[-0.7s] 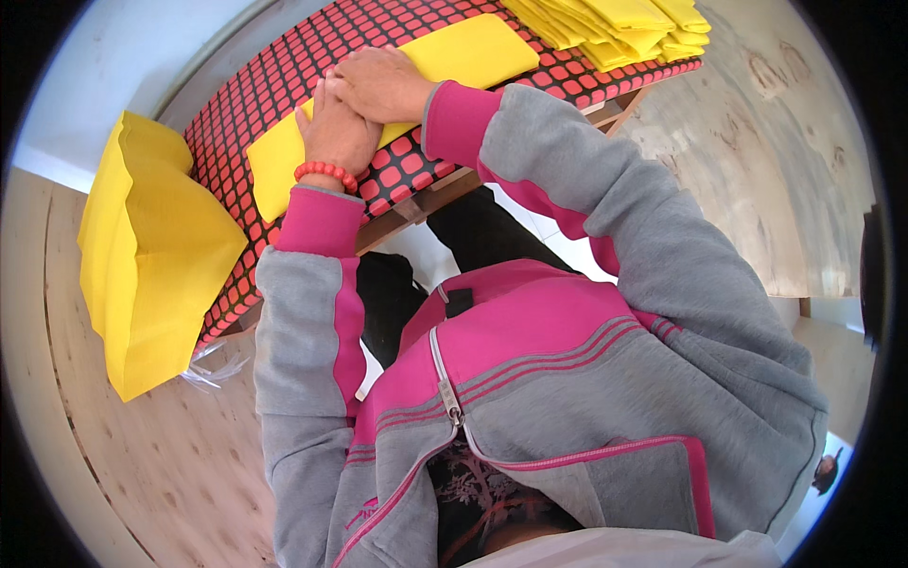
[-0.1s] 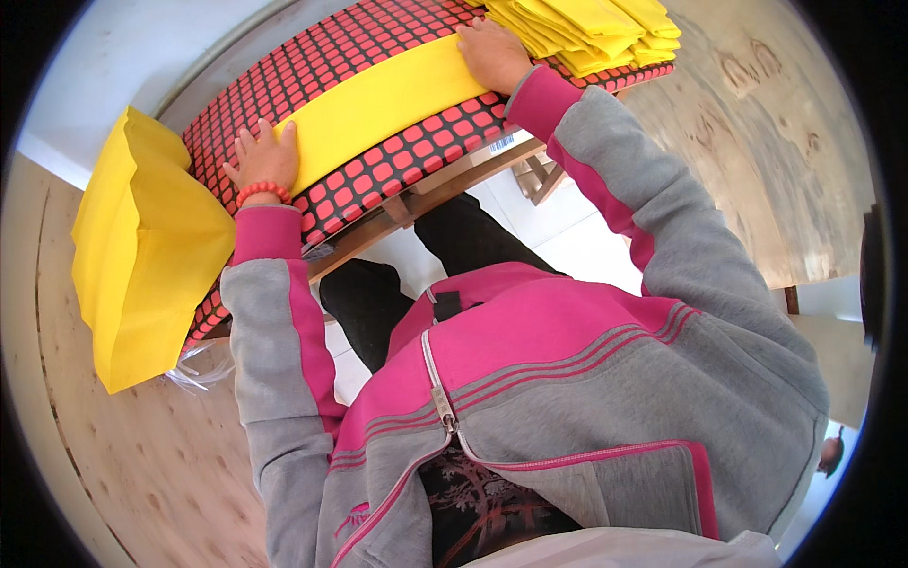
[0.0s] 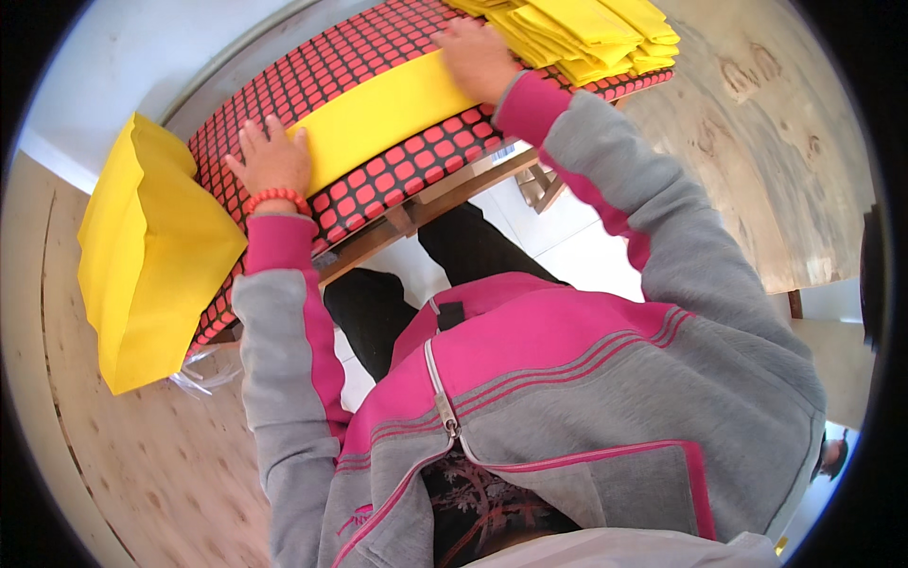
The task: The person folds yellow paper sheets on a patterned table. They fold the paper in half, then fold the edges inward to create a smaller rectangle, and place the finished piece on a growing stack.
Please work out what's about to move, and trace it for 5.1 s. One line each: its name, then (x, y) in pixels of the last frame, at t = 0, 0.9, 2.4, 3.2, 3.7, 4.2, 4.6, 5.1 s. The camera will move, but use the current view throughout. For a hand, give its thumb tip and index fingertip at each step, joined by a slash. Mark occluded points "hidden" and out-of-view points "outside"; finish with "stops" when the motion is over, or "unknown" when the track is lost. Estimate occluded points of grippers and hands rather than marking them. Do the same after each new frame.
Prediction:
folded yellow paper sheet: (380, 111) (381, 127) (300, 96) (371, 156) (386, 155) (410, 141) (471, 128) (576, 129)
left hand: (304, 132)/(272, 115) (378, 213)/(391, 188) (313, 122)/(318, 110) (389, 198)/(406, 186) (423, 204)/(430, 199) (409, 202)/(426, 220) (395, 208)/(429, 199) (403, 195)/(411, 175)
right hand: (439, 54)/(434, 41) (448, 86)/(469, 65) (309, 11)/(286, 13) (448, 112)/(412, 157) (454, 226)/(435, 230) (481, 185)/(469, 176) (568, 160)/(556, 159) (677, 123)/(650, 99)

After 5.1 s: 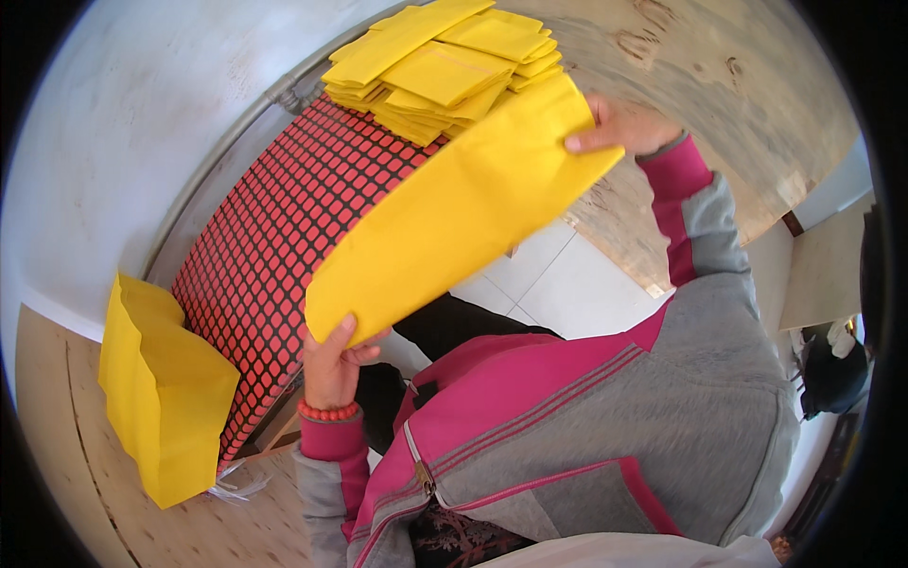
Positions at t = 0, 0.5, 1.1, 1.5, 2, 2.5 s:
folded yellow paper sheet: (457, 206) (461, 41) (462, 56) hidden hidden hidden
left hand: (340, 313)/(347, 289) (395, 87)/(398, 87) (382, 132)/(402, 146) (393, 325)/(410, 334) (405, 387)/(410, 388) (404, 382)/(410, 382)
right hand: (565, 143)/(536, 128) (531, 3)/(524, 5) (526, 20)/(521, 8) (491, 202)/(491, 191) (370, 396)/(372, 386) (306, 363)/(300, 341)

